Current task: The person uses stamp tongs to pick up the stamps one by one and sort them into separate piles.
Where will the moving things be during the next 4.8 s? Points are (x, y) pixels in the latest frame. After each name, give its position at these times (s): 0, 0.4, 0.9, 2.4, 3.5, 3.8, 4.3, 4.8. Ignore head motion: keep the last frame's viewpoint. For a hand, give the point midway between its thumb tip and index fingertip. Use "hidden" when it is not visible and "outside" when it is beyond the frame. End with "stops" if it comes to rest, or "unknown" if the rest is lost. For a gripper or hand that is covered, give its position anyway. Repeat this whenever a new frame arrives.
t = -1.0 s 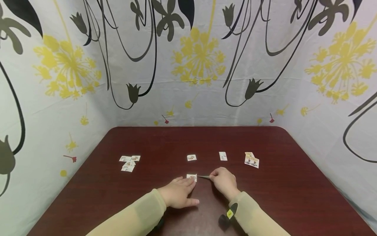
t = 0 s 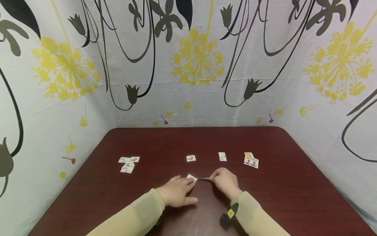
metal stamp tongs: (206, 179) (202, 176) (203, 176) (206, 176) (207, 179) (207, 179) (207, 178) (209, 170)
white stamp with brown picture: (191, 178) (192, 178) (192, 179) (193, 177) (193, 178) (194, 178) (195, 177) (196, 170)
left hand: (200, 192) (200, 192) (199, 192) (198, 191) (197, 189) (197, 189) (196, 188) (185, 183)
right hand: (214, 179) (211, 176) (211, 176) (214, 176) (215, 180) (215, 179) (215, 178) (217, 171)

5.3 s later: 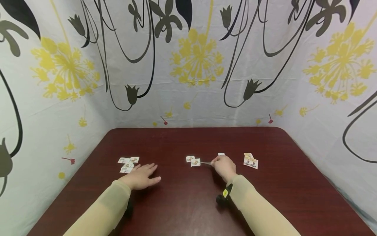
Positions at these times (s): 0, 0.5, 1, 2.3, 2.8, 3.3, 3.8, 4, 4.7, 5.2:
metal stamp tongs: (207, 163) (206, 159) (206, 159) (208, 166) (207, 170) (206, 173) (205, 177) stops
white stamp with brown picture: (134, 159) (134, 159) (134, 160) (169, 170) (176, 173) (180, 175) (181, 176) (183, 177) (187, 178) (190, 179)
left hand: (162, 173) (148, 164) (143, 163) (177, 179) (184, 183) (188, 186) (189, 187) (192, 188) unknown
right hand: (216, 164) (214, 160) (214, 159) (215, 165) (214, 170) (213, 175) (213, 178) stops

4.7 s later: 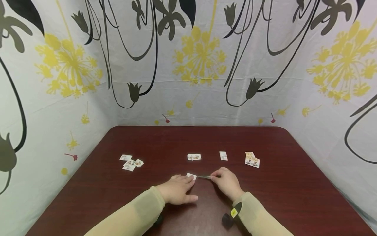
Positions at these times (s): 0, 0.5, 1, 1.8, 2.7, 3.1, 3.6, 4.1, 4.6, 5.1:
white stamp with brown picture: (189, 176) (191, 177) (191, 178) (192, 178) (193, 178) (193, 178) (194, 178) (194, 178) (196, 176) (196, 173)

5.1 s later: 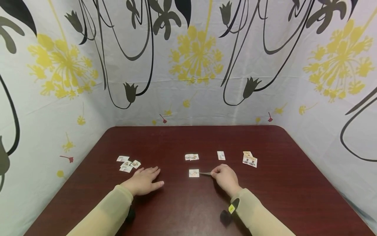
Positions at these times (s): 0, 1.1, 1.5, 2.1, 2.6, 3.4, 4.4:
metal stamp tongs: (207, 174) (205, 159) (204, 160) (206, 164) (207, 173) (206, 178) (205, 180)
white stamp with brown picture: (194, 173) (193, 159) stops
white stamp with brown picture: (136, 164) (144, 166) (153, 170) (158, 171) (167, 173) (185, 177) (191, 179)
left hand: (165, 177) (154, 173) (162, 178) (166, 181) (175, 182) (193, 188) (199, 191)
right hand: (215, 174) (213, 160) (212, 160) (214, 164) (215, 174) (215, 179) (212, 180)

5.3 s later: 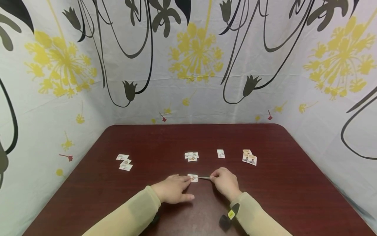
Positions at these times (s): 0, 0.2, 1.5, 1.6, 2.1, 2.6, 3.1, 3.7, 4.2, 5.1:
metal stamp tongs: (206, 178) (206, 178) (207, 178) (207, 178) (208, 177) (211, 171) (211, 162) (210, 158) (210, 159) (212, 161)
white stamp with brown picture: (193, 178) (193, 178) (194, 177) (194, 177) (195, 176) (198, 170) (200, 161) stops
left hand: (196, 189) (198, 189) (199, 189) (199, 189) (189, 185) unknown
right hand: (214, 178) (214, 178) (214, 178) (214, 178) (216, 177) (218, 172) (220, 164) (218, 159) (217, 159) (220, 161)

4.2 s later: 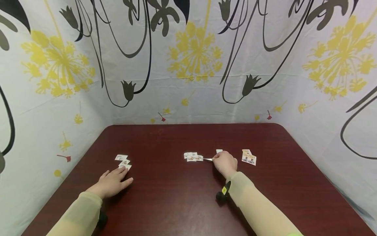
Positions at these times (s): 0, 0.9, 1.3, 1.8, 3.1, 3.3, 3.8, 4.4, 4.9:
metal stamp tongs: (210, 159) (212, 161) (214, 162) (214, 165) (212, 171) (211, 172) (208, 174) (204, 177) (203, 178)
white stamp with pale picture: (125, 168) (131, 169) (135, 171) (144, 172) (171, 174) (176, 175) (186, 176) stops
left hand: (134, 175) (140, 179) (144, 181) (152, 182) (180, 187) (185, 188) (195, 189) stops
right hand: (216, 159) (220, 161) (222, 162) (223, 165) (220, 173) (220, 173) (217, 175) (213, 177) (211, 178)

